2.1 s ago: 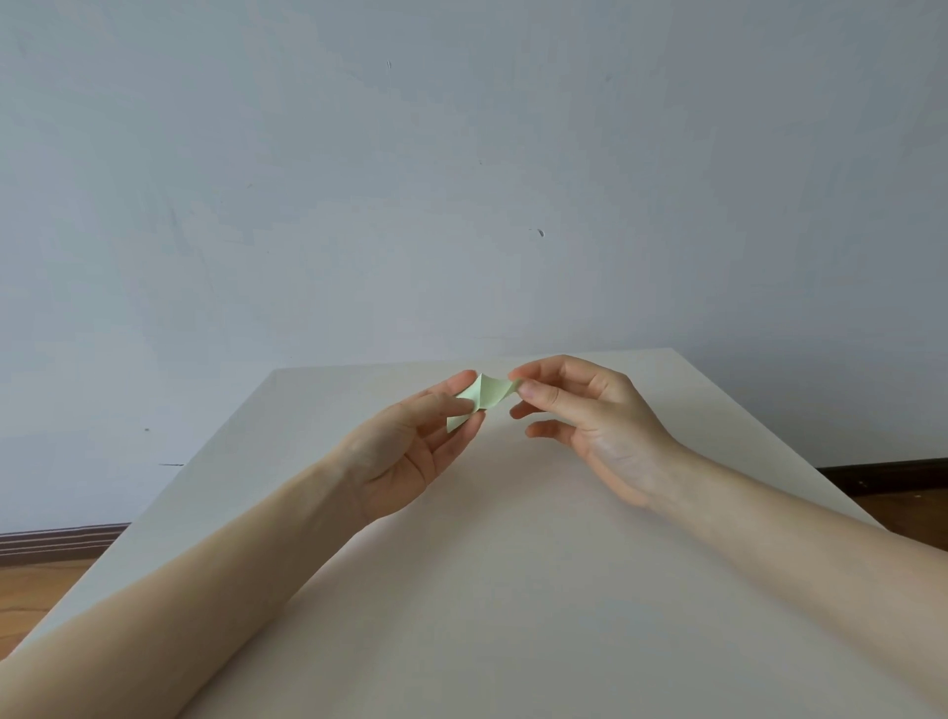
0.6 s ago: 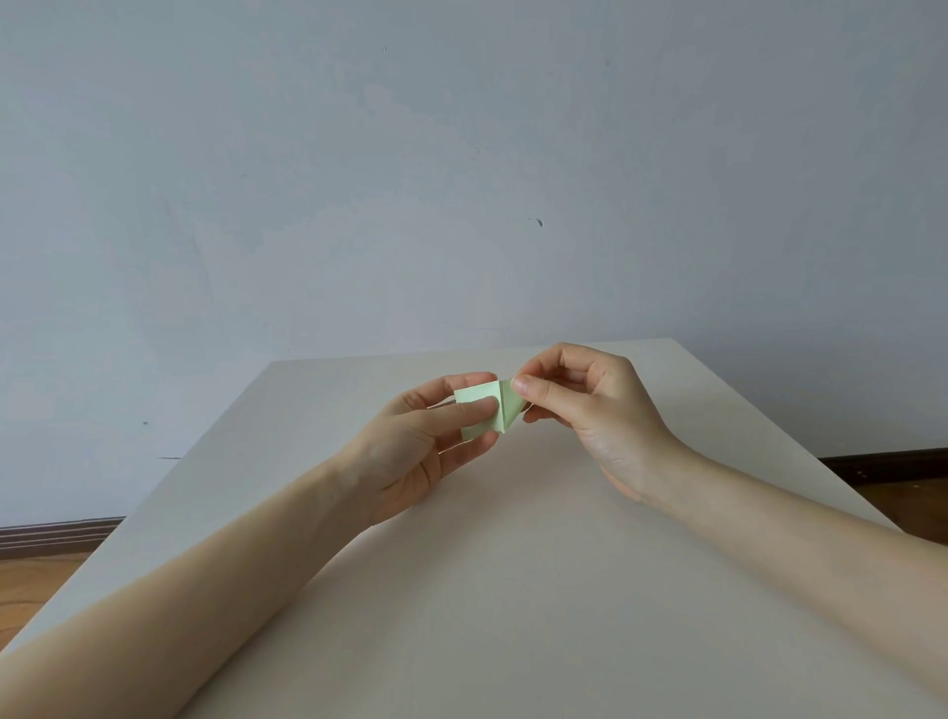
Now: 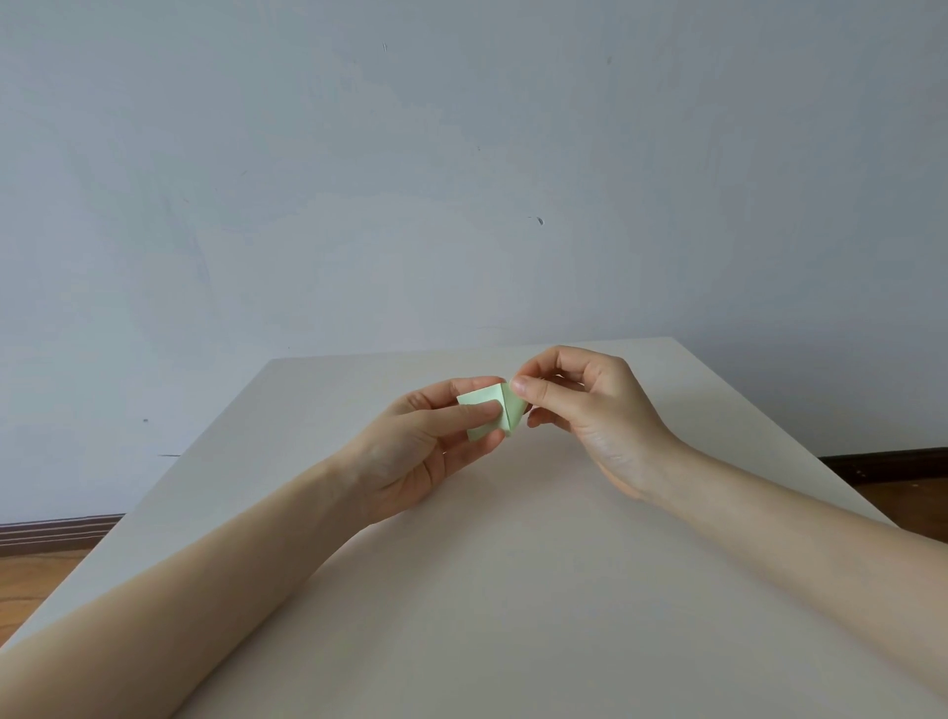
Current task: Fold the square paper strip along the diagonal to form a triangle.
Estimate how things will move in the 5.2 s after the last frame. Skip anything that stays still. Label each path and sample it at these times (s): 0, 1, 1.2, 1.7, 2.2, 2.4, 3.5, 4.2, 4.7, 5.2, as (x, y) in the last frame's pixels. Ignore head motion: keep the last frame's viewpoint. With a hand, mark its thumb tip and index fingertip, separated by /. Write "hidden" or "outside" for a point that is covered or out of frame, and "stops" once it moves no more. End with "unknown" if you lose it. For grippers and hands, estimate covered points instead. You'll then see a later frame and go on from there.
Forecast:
light green folded paper: (492, 409) (492, 420) (490, 424) (492, 419) (493, 421) (493, 420) (477, 405) (472, 402) (462, 394) (488, 416)
left hand: (498, 410)/(511, 389) (501, 402)/(499, 417) (499, 405)/(495, 420) (501, 403)/(499, 416) (502, 403)/(498, 416) (501, 405)/(497, 417) (479, 388)/(475, 401) (468, 383)/(466, 392) (455, 377)/(455, 385) (493, 396)/(490, 414)
right hand: (513, 384)/(515, 391) (507, 390)/(511, 396) (504, 393)/(508, 399) (512, 389)/(516, 397) (513, 388)/(517, 396) (513, 387)/(517, 395) (499, 403)/(500, 410) (493, 399)/(489, 415) (498, 410)/(497, 418) (504, 386)/(499, 399)

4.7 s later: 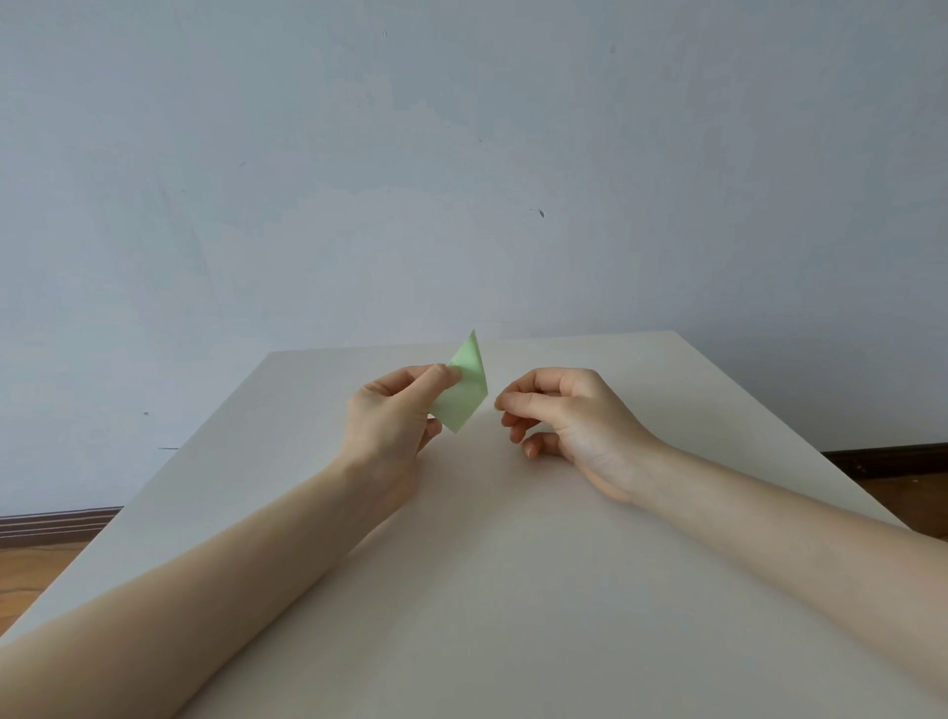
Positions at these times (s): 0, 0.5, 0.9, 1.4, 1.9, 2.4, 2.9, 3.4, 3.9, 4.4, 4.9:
light green folded paper: (462, 387) (489, 408) (494, 411) (498, 412) (493, 418) (498, 428) (487, 415) (485, 407) (485, 409) (477, 380) (473, 385)
left hand: (456, 370)/(455, 377) (493, 389)/(490, 406) (498, 391)/(497, 409) (509, 390)/(501, 397) (507, 393)/(495, 383) (513, 406)/(506, 392) (500, 391)/(493, 373) (510, 404)/(496, 378) (507, 412)/(500, 392) (495, 393)/(482, 374) (491, 399)/(484, 382)
right hand: (499, 402)/(497, 411) (504, 379)/(499, 392) (511, 374)/(507, 394) (511, 376)/(507, 395) (515, 375)/(511, 388) (560, 358)/(550, 371) (512, 382)/(511, 400) (513, 391)/(512, 402) (521, 379)/(522, 392) (507, 395)/(511, 406) (518, 386)/(520, 396)

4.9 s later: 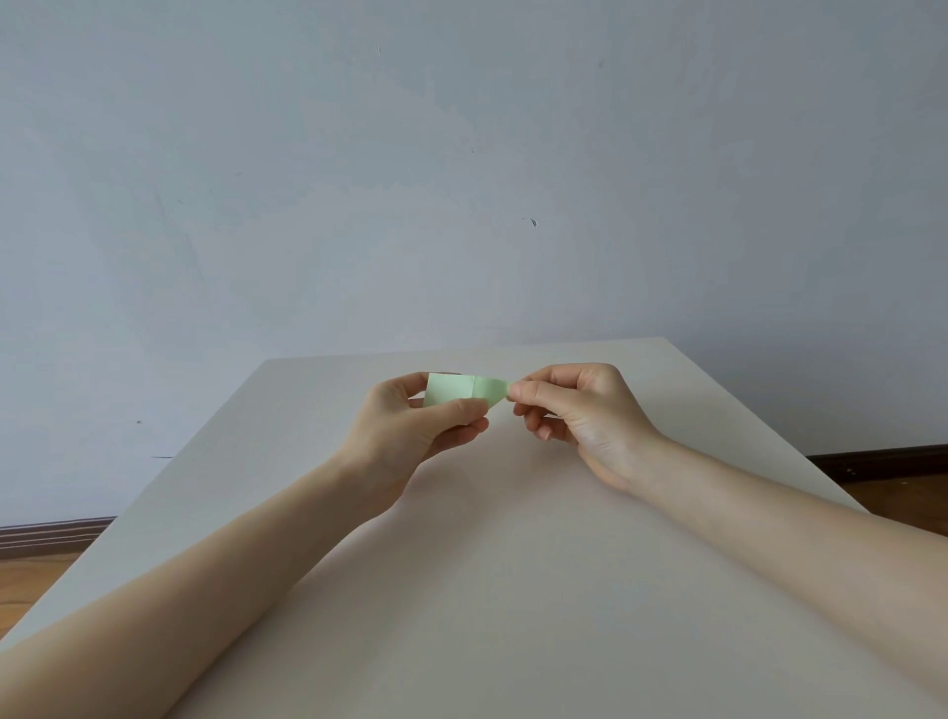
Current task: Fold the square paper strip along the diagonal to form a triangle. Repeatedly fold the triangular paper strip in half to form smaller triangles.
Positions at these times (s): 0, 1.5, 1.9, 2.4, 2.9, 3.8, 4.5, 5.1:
light green folded paper: (465, 391) (471, 373) (478, 367) (459, 380) (498, 415) (485, 396) (475, 392) (490, 399)
left hand: (483, 406)/(476, 389) (471, 407)/(456, 381) (471, 406)/(460, 383) (475, 398)/(466, 385) (511, 437)/(487, 392) (466, 388)/(448, 365) (459, 378)/(446, 356) (480, 395)/(475, 359)
right hand: (510, 393)/(512, 402) (513, 389)/(512, 398) (519, 382)/(518, 394) (526, 381)/(524, 394) (495, 392)/(498, 376) (499, 416)/(498, 372) (494, 404)/(492, 400) (507, 385)/(507, 386)

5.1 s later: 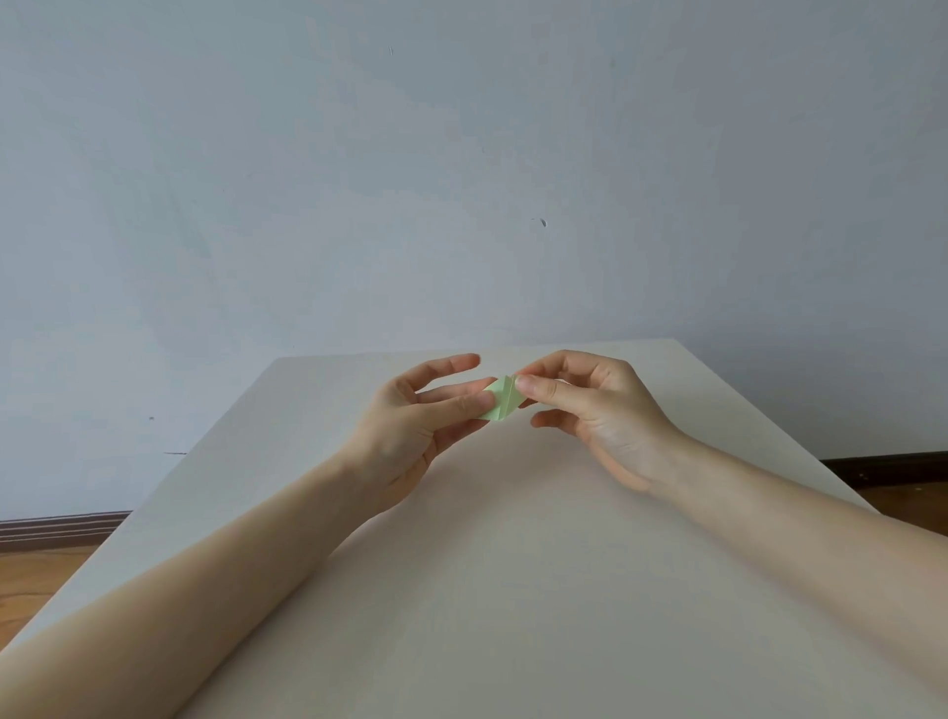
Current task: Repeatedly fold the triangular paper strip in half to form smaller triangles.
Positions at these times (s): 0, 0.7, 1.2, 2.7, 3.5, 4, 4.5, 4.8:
light green folded paper: (501, 399) (503, 412) (499, 406) (497, 417) (496, 419) (495, 422) (490, 403) (490, 397)
left hand: (491, 395)/(485, 359) (514, 425)/(508, 386) (508, 415)/(502, 388) (502, 402)/(498, 413) (502, 401)/(495, 414) (502, 400)/(498, 415) (490, 387)/(492, 395) (489, 381)/(490, 389)
right hand: (517, 384)/(518, 386) (513, 396)/(512, 395) (519, 386)/(523, 387) (518, 384)/(522, 391) (517, 386)/(521, 393) (514, 389)/(521, 394) (505, 401)/(508, 347) (495, 412)/(504, 382)

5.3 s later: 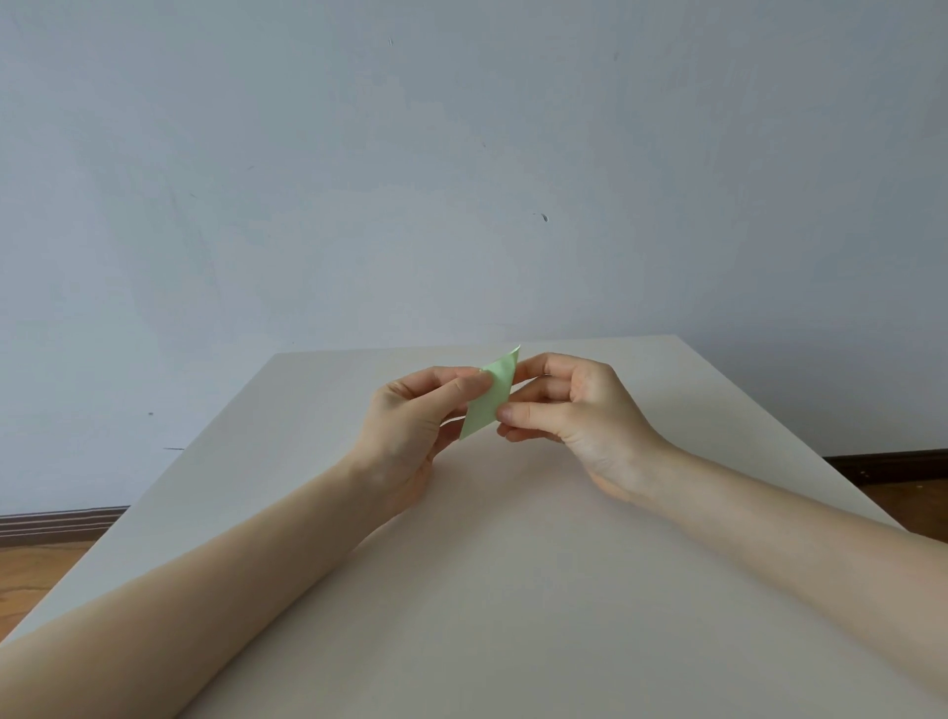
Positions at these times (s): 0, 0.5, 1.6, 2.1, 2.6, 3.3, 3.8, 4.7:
light green folded paper: (490, 394) (489, 394) (491, 403) (498, 409) (500, 412) (502, 416) (504, 418) (493, 421)
left hand: (487, 377)/(488, 385) (484, 378)/(488, 384) (493, 384)/(494, 393) (500, 391)/(499, 397) (504, 390)/(503, 388) (507, 394)/(510, 390) stops
right hand: (497, 414)/(496, 387) (500, 421)/(487, 384) (502, 402)/(499, 394) (510, 382)/(508, 386) (510, 382)/(508, 388) (513, 372)/(529, 392) (517, 370)/(533, 390) (516, 383)/(517, 396)

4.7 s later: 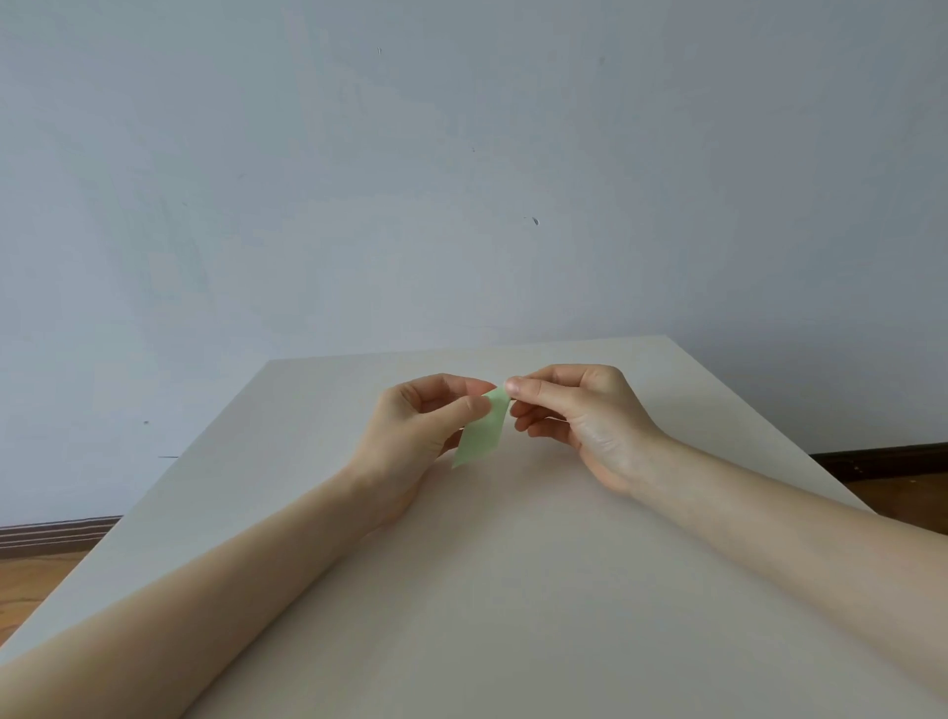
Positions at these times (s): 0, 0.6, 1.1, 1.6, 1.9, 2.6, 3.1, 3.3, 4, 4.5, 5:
light green folded paper: (483, 424) (480, 427) (487, 413) (481, 404) (484, 408) (491, 420) (489, 400) (502, 391) (489, 395) stops
left hand: (492, 399)/(497, 400) (508, 417)/(498, 403) (504, 423)/(498, 411) (501, 417)/(493, 407) (502, 422)/(496, 412) (510, 435)/(503, 422) (498, 427)/(495, 416) (502, 426)/(498, 408) (499, 418)/(495, 408) (501, 421)/(489, 408) (492, 407)/(486, 401)
right hand: (505, 386)/(506, 399) (505, 385)/(507, 403) (516, 370)/(518, 389) (501, 407)/(502, 413) (505, 399)/(507, 409) (534, 361)/(519, 385) (518, 380)/(520, 392) (528, 370)/(530, 380) (509, 394)/(511, 401) (539, 360)/(524, 380) (518, 391)/(521, 388)

